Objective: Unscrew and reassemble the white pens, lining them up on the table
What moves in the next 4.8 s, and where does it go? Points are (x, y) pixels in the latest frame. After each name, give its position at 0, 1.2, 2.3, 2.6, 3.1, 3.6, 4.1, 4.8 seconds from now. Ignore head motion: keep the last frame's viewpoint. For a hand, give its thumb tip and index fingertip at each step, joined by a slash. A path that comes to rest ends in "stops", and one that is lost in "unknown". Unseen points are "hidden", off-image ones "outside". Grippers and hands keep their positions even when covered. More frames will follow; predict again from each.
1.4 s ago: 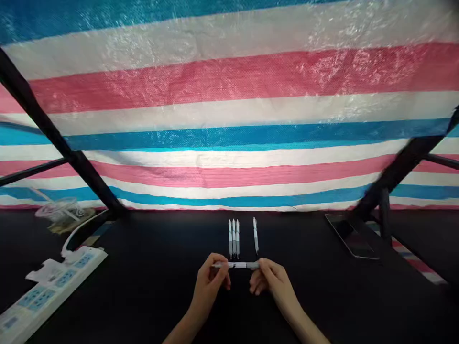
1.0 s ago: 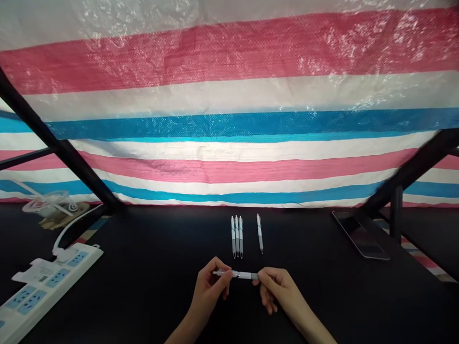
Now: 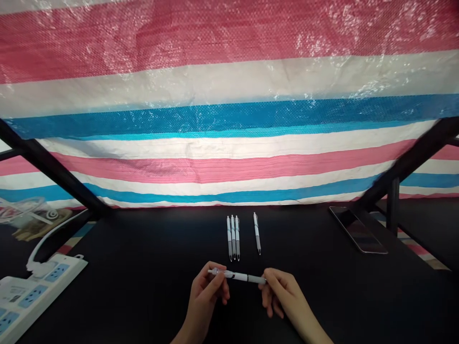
white pen with grey grip: (238, 276) (241, 271) (242, 274) (241, 271) (239, 271) (233, 273) (229, 249) (225, 252)
left hand: (224, 269)/(227, 274) (222, 263)/(224, 269) (229, 265)/(230, 270) (226, 263)/(229, 269) (223, 263)/(227, 267) (222, 262)/(224, 265) (223, 226)/(224, 218) (224, 230)/(221, 221)
right hand: (262, 268)/(258, 286) (266, 267)/(266, 272) (264, 273)/(260, 281) (265, 272)/(261, 267) (263, 275)/(257, 271) (254, 270)/(262, 300) (244, 259)/(237, 286) (243, 263)/(238, 283)

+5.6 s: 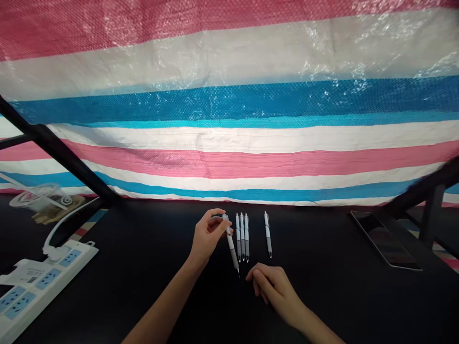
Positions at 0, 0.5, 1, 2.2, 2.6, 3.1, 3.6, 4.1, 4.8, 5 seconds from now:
white pen with grey grip: (231, 244) (235, 239) (240, 237) stops
white pen with grey grip: (268, 234) (268, 234) (289, 254) (261, 284) (257, 282) (257, 281) (256, 281) (252, 275) (248, 273) (252, 275)
left hand: (229, 219)/(225, 214) (237, 220)/(235, 212) (236, 272)/(237, 242) (244, 276)/(244, 282) (239, 272)/(239, 280) (232, 271)/(236, 278) (232, 271)/(235, 278) (228, 265)/(231, 273) (222, 261)/(226, 267) (228, 264)/(231, 271)
right hand: (252, 268)/(247, 286) (265, 261)/(261, 245) (292, 269)/(293, 273) (278, 281)/(272, 284) (279, 289)/(273, 278) (282, 280)/(277, 291) (284, 280)/(279, 289) (290, 279)/(289, 285) (303, 282)/(301, 287) (292, 285)/(291, 288)

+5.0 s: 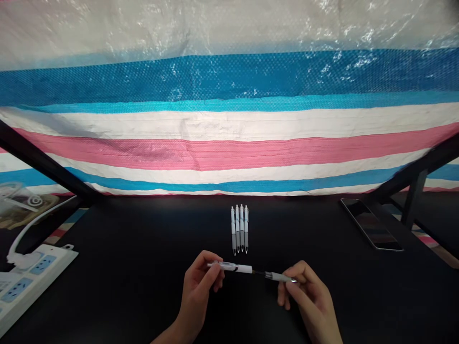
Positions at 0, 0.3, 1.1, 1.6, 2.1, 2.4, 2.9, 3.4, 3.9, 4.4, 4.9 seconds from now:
white pen with grey grip: (245, 269) (249, 273) (246, 275) (246, 276) (241, 273) (232, 274) (233, 279) (230, 273) (225, 263) (229, 233) (229, 233)
left hand: (220, 261)/(223, 268) (229, 268)/(228, 273) (226, 268)/(226, 274) (225, 266)/(226, 272) (231, 264)/(231, 265) (230, 259)/(226, 239) (231, 260)/(226, 240) (225, 254)/(219, 239) (222, 246)/(216, 227) (225, 227)/(224, 209) (230, 258)/(234, 239)
right hand: (286, 277)/(285, 280) (277, 279)/(272, 277) (276, 281)/(267, 274) (272, 284)/(264, 289) (261, 287)/(260, 304) (261, 288)/(251, 271) (261, 289)/(250, 273) (261, 287)/(250, 274) (261, 287)/(250, 276) (263, 281)/(252, 273) (263, 249)/(253, 235)

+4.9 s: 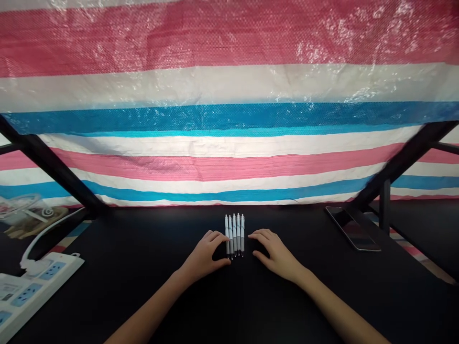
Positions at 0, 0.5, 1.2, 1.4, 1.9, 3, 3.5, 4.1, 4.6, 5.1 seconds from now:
white pen with grey grip: (231, 236) (231, 236) (243, 235) (242, 235) (244, 234) stops
white pen with grey grip: (227, 237) (227, 237) (239, 235) (239, 234) (240, 234) (241, 234) (241, 232) (241, 231) (242, 239) (231, 248)
white pen with grey grip: (235, 235) (235, 235) (246, 235) (246, 234) (247, 233) stops
white pen with grey grip: (238, 235) (238, 235) (250, 234) (250, 234) (251, 232) stops
white pen with grey grip: (242, 235) (242, 235) (253, 234) (254, 234) (255, 232) stops
left hand: (229, 260)/(232, 242) (230, 258)/(230, 243) (239, 258)/(242, 239) (236, 254)/(242, 239) (234, 252)/(243, 244) (233, 252)/(241, 249) (233, 252)/(242, 249) (231, 244)/(239, 242) (229, 236)/(229, 230) (230, 232)/(231, 228)
right hand: (257, 251)/(248, 238) (259, 250)/(250, 240) (260, 258)/(253, 236) (259, 261)/(253, 236) (260, 255)/(253, 235) (252, 260)/(246, 237) (251, 253)/(246, 237) (247, 258)/(237, 249) (245, 263)/(240, 264) (247, 262)/(237, 255)

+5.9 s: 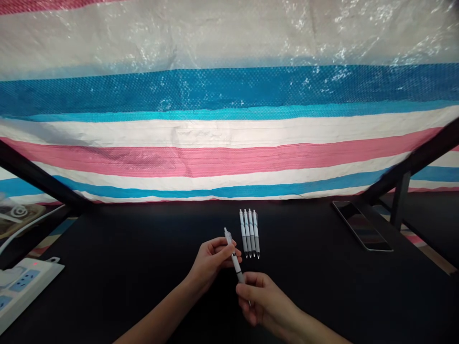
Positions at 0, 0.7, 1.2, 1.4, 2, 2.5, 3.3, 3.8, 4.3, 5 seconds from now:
white pen with grey grip: (237, 265) (234, 265) (234, 264) (233, 264) (222, 250) (226, 255) (232, 261) (232, 259) (233, 262) (234, 263)
left hand: (237, 245)/(237, 246) (236, 244)/(237, 240) (234, 242)/(236, 238) (234, 241)/(235, 238) (218, 231)/(219, 228) (224, 235)/(223, 235) (229, 241)/(229, 241) (229, 241)/(228, 240) (230, 244)/(230, 242) (231, 245)/(232, 246)
right hand: (232, 286)/(242, 296) (239, 281)/(232, 289) (239, 282)/(233, 289) (240, 277)/(233, 289) (236, 309)/(241, 304) (236, 307)/(242, 302) (240, 282)/(244, 291) (242, 273)/(237, 286) (241, 274)/(238, 290) (241, 276)/(234, 297)

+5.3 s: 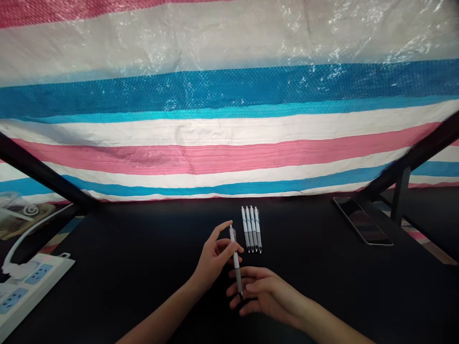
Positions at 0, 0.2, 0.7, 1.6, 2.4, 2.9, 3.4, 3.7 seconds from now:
white pen with grey grip: (245, 229) (245, 229) (245, 229) (245, 229) (248, 247) (249, 266) (249, 282) (239, 276)
white pen with grey grip: (236, 261) (236, 265) (233, 258) (229, 235) (233, 236) stops
left hand: (238, 242)/(232, 223) (239, 243)/(235, 229) (235, 238)/(228, 222) (231, 217)/(228, 208) (231, 250)/(240, 247) (231, 286)/(231, 256) (230, 278)/(235, 280) (221, 268)/(224, 274)
right hand: (244, 293)/(230, 278) (246, 291)/(230, 278) (248, 297)/(229, 279) (254, 264)/(237, 254) (253, 263)/(243, 262) (270, 256)/(274, 260) (261, 282)/(257, 283) (261, 276)/(253, 277)

